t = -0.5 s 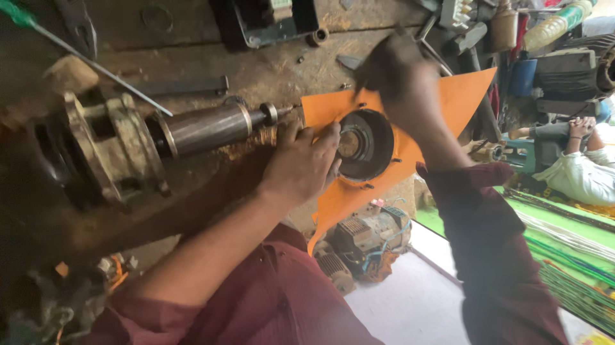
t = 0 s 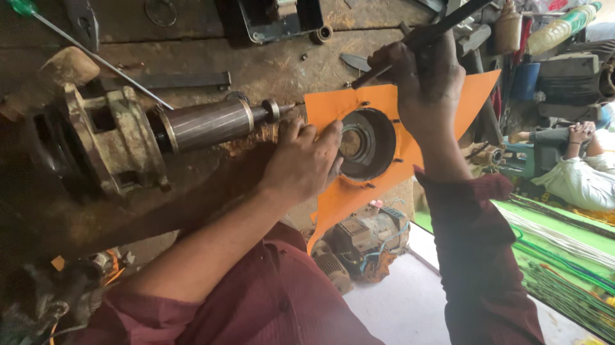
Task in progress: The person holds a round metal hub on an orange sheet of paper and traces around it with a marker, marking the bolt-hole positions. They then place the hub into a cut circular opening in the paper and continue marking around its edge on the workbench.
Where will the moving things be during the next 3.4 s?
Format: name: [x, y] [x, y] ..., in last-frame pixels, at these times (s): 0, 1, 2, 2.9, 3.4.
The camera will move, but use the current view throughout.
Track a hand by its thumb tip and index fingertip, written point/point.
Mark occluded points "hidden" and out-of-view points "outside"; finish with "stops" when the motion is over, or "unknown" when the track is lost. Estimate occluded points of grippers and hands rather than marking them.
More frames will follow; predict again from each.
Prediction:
long dark metal hand tool: [419, 39] [390, 50] [419, 60] [421, 67] [420, 74]
left hand: [339, 162]/[334, 127] [357, 140]/[357, 112] [352, 140]/[354, 110] [344, 139]/[352, 110] [345, 135]/[356, 107]
right hand: [391, 52]/[395, 50] [385, 57]/[391, 56] [412, 69]/[414, 61] [419, 66]/[417, 66] [416, 78]/[413, 77]

